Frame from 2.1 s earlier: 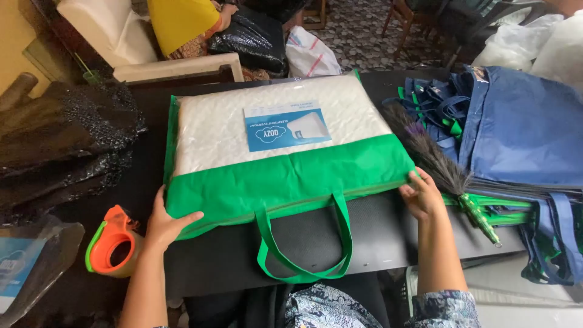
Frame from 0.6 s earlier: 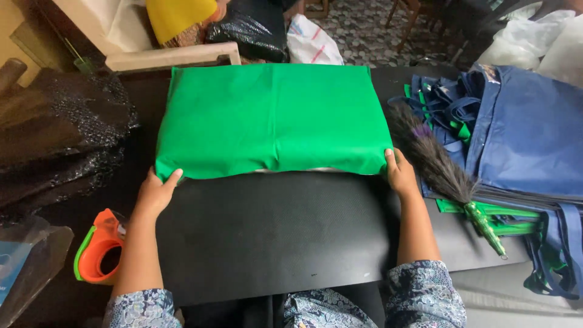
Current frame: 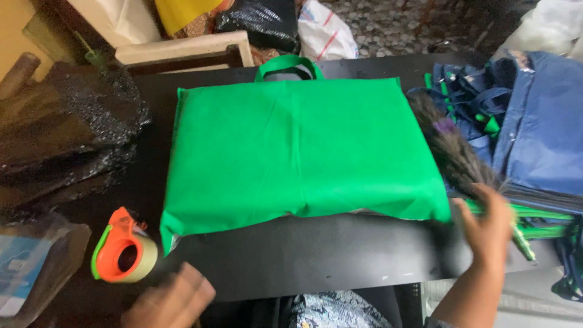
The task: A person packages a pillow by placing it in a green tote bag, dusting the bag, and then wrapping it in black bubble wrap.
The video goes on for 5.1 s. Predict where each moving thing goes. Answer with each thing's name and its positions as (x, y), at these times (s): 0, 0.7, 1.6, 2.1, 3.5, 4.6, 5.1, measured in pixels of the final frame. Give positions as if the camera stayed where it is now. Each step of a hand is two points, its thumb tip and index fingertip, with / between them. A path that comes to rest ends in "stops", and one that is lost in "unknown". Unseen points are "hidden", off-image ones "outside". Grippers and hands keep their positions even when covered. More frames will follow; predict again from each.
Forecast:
feather duster: (465, 164) (415, 104) (248, 165) (252, 124) (321, 115) (368, 100) (415, 164)
right hand: (456, 201)/(475, 186) (440, 181)/(443, 153) (334, 153)/(328, 136) (334, 141)/(330, 128) (409, 137)/(414, 128) (428, 127)/(433, 125) (524, 144)/(520, 150)

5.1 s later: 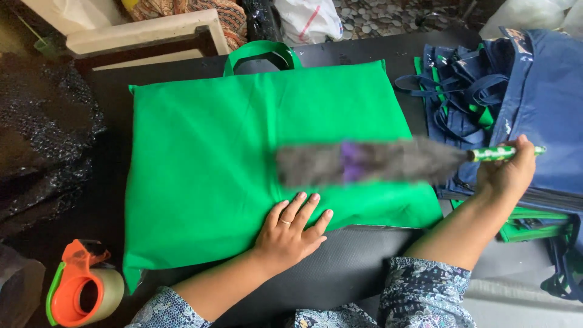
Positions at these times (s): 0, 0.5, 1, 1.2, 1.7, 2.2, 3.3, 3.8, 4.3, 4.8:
feather duster: (405, 159) (425, 103) (453, 99) (423, 98) (458, 103) (240, 66) (333, 72) (240, 88) (290, 71) (139, 156)
left hand: (327, 236)/(329, 214) (328, 231)/(331, 212) (330, 231)/(334, 212) (330, 231)/(333, 213) (328, 228)/(333, 212) (320, 233)/(330, 213) (314, 229)/(323, 218) (312, 230)/(321, 217) (315, 229)/(328, 213) (316, 223)/(322, 214)
right hand: (522, 139)/(517, 146) (540, 144)/(525, 151) (542, 145)/(527, 153) (537, 141)/(519, 148) (544, 148)/(527, 150) (291, 96)/(300, 79) (355, 78)/(369, 72) (294, 94)/(303, 84) (326, 97)/(340, 84) (207, 186)/(204, 168)

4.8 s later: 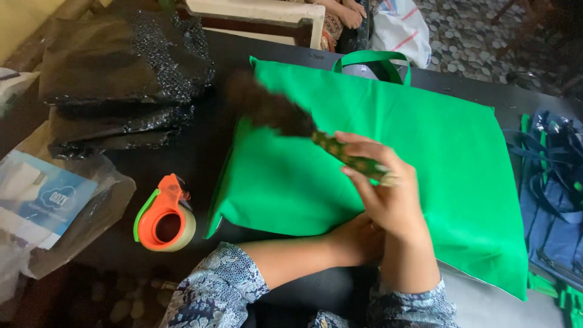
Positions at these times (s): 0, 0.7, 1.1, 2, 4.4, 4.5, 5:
feather duster: (296, 123) (297, 119) (298, 166) outside hidden hidden (514, 267)
left hand: (389, 240)/(398, 233) (398, 230)/(392, 214) (396, 230)/(397, 219) (376, 231)/(381, 195) (234, 144)/(241, 140) stops
right hand: (344, 170)/(350, 153) (343, 157)/(350, 141) (379, 198)/(380, 178) outside unknown

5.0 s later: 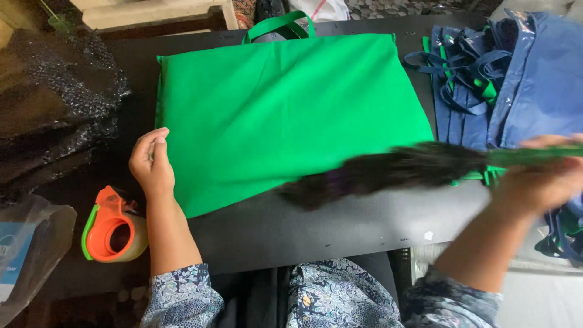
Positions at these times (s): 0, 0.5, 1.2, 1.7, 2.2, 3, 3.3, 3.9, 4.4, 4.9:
green tote bag with pillow: (284, 117) (284, 117) (284, 117) (284, 117) (284, 117) (284, 117) (294, 114) (496, 98) (535, 128) (467, 110)
feather duster: (433, 164) (429, 177) (503, 202) (454, 178) (465, 191) (483, 214) stops
left hand: (160, 139)/(166, 132) (159, 142)/(166, 135) (161, 145)/(167, 139) (159, 147)/(165, 140) (157, 144)/(162, 136) (153, 143)/(142, 136) (176, 149)/(164, 137) (350, 154)/(334, 135) (391, 177)/(378, 144) (214, 176)/(196, 155)
right hand: (546, 160)/(540, 139) (550, 148)/(544, 141) outside outside/(570, 170) unknown

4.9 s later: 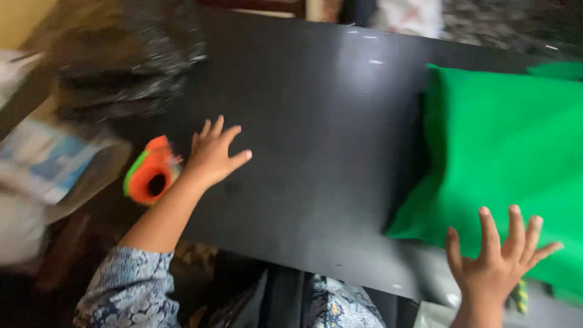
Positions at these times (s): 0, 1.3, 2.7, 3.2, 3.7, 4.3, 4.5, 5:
black bubble wrap sheet: (128, 50) (176, 18) (310, 132) (284, 137) (236, 132) (243, 143) (249, 140) (254, 140)
left hand: (249, 153)/(240, 129) (133, 10)/(140, 19) (330, 189)/(328, 124) (186, 127)/(198, 102) (154, 153)/(140, 122) (257, 211)/(262, 176) (291, 244)/(291, 170) (296, 164)/(294, 149)
right hand: (455, 229)/(484, 212) (424, 206)/(450, 193) (342, 209)/(334, 192) (305, 255)/(314, 207) (325, 211)/(333, 174) (382, 145)/(402, 134) (375, 144)/(385, 127) (296, 197)/(294, 167)

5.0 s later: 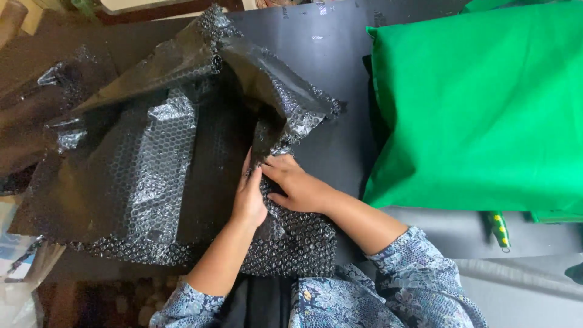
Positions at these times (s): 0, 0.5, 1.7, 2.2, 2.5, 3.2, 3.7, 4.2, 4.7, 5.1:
black bubble wrap sheet: (200, 155) (199, 158) (209, 151) (208, 150) (207, 147) (207, 149) (212, 148) (189, 145) (176, 146) (189, 128)
left hand: (259, 164)/(254, 148) (236, 156)/(241, 153) (244, 160)/(255, 163) (233, 165)/(245, 158) (198, 135)/(217, 126) (209, 125)/(211, 129) (76, 86)/(82, 99) unknown
right hand: (267, 197)/(256, 168) (295, 167)/(297, 119) (312, 138)/(313, 103) (323, 118)/(342, 90) (328, 117)/(345, 87) (309, 158)/(322, 106) (362, 129)/(366, 84) (376, 120)/(368, 100) (326, 120)/(331, 88) (340, 112)/(349, 87)

